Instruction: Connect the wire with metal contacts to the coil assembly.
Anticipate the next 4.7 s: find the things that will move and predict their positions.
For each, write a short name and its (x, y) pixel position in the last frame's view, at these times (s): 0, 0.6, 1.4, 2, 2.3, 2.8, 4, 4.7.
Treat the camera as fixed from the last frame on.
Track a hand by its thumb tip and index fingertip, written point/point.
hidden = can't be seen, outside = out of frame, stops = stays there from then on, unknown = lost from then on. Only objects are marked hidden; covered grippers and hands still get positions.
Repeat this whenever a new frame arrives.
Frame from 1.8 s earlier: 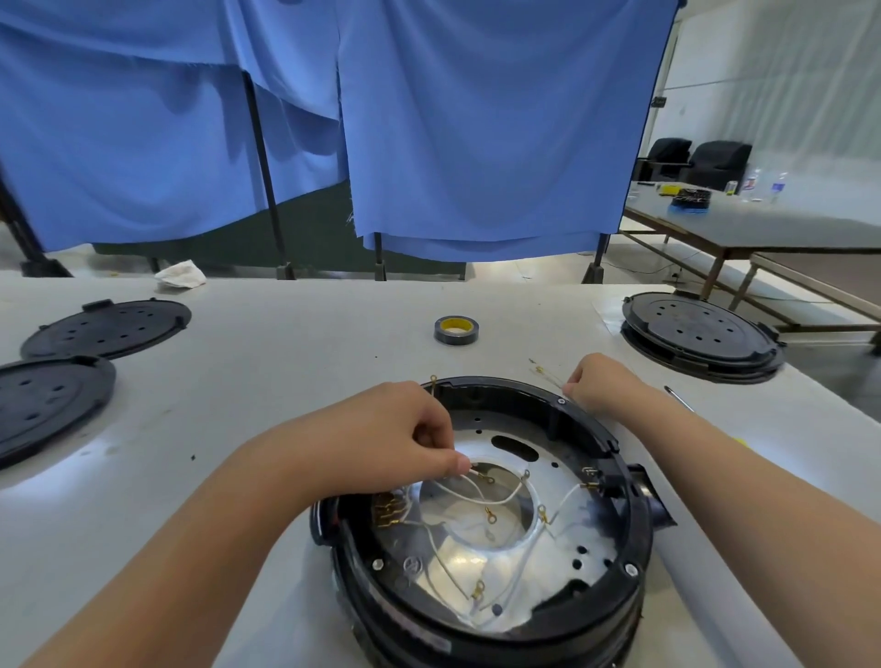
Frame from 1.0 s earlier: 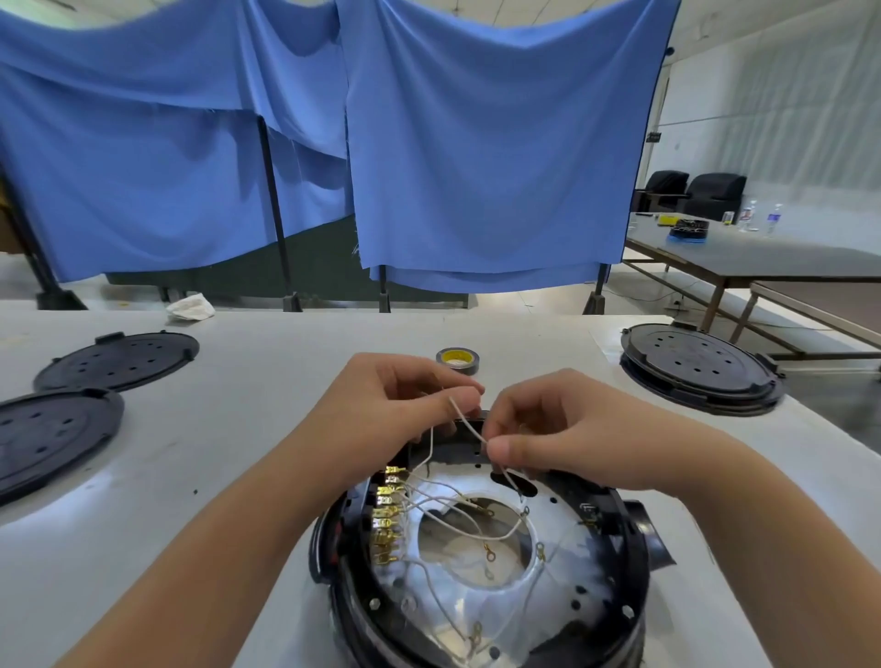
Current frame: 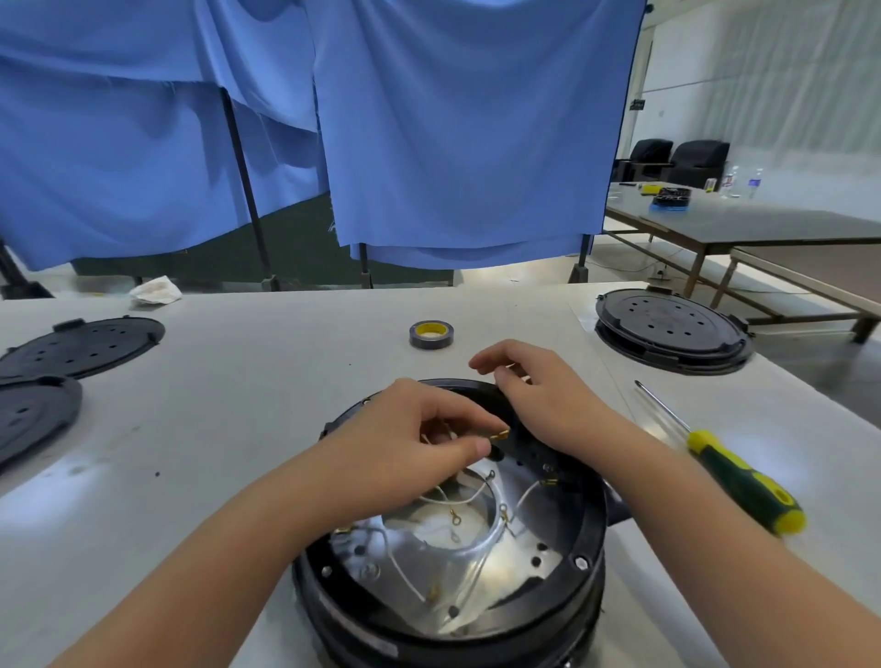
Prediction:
white wire with brass terminals: (452, 438) (528, 469) (538, 466) stops
left hand: (493, 440)/(524, 431) (520, 461)/(545, 473) (533, 465)/(544, 470) (532, 470)/(543, 471) (527, 468)/(543, 471) (522, 470)/(534, 473) (538, 466)/(543, 472) (528, 468)/(547, 474)
right hand: (497, 364)/(465, 362) (486, 366)/(471, 368) (497, 359)/(473, 374) (518, 392)/(476, 376) stops

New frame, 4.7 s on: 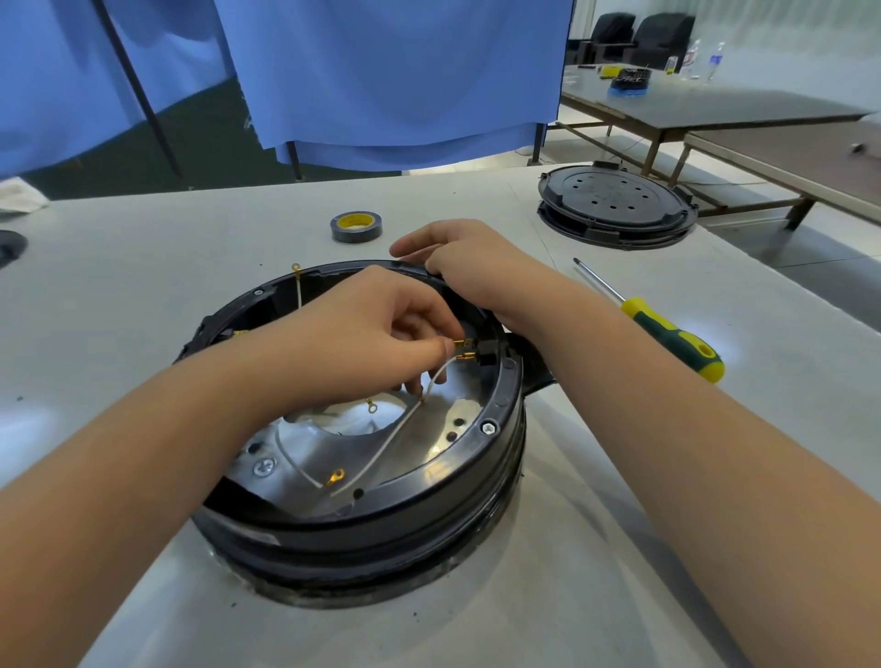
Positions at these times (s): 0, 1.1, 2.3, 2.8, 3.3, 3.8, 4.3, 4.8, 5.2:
white wire with brass terminals: (456, 346) (460, 346) (463, 347) (463, 346) (458, 349) (458, 347) (406, 368) stops
white wire with brass terminals: hidden hidden hidden hidden (457, 274) (443, 242) (423, 198) (372, 231) (357, 225)
left hand: (445, 344)/(465, 348) (451, 344)/(467, 354) (457, 341)/(464, 355) (454, 344)/(464, 357) (464, 350)/(461, 346) (452, 343)/(455, 350) (404, 235)/(399, 226) (363, 197)/(367, 195) (367, 205)/(372, 191)
right hand: (441, 269)/(391, 257) (442, 271)/(390, 258) (441, 274)/(392, 259) (439, 272)/(387, 259) (486, 239)/(474, 231) (472, 283)/(476, 290) (437, 201)/(437, 205) (387, 267)/(388, 270) (373, 265)/(379, 272)

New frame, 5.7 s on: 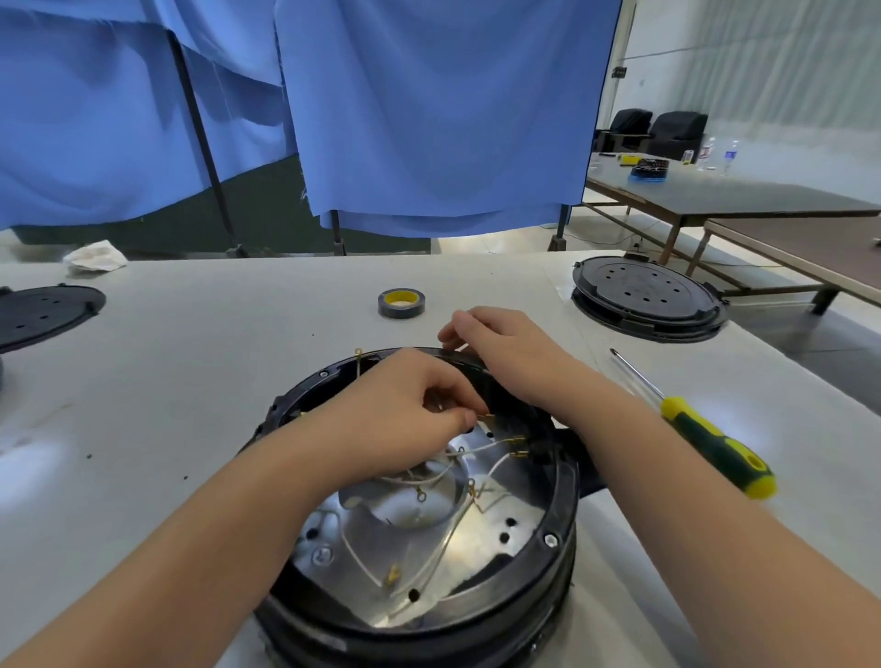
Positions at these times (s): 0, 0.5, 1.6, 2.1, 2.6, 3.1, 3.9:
white wire with brass terminals: (475, 416) (498, 431) (508, 442) (507, 442) (509, 443) (507, 444) (463, 463)
left hand: (474, 408)/(497, 415) (485, 426)/(517, 438) (507, 441)/(527, 438) (500, 438)/(525, 437) (497, 437)/(529, 441) (499, 432)/(532, 444) (413, 363)/(434, 354)
right hand: (454, 311)/(436, 338) (452, 306)/(435, 351) (452, 313)/(439, 349) (451, 314)/(438, 348) (450, 315)/(437, 349) (448, 317)/(437, 347) (450, 335)/(456, 367)

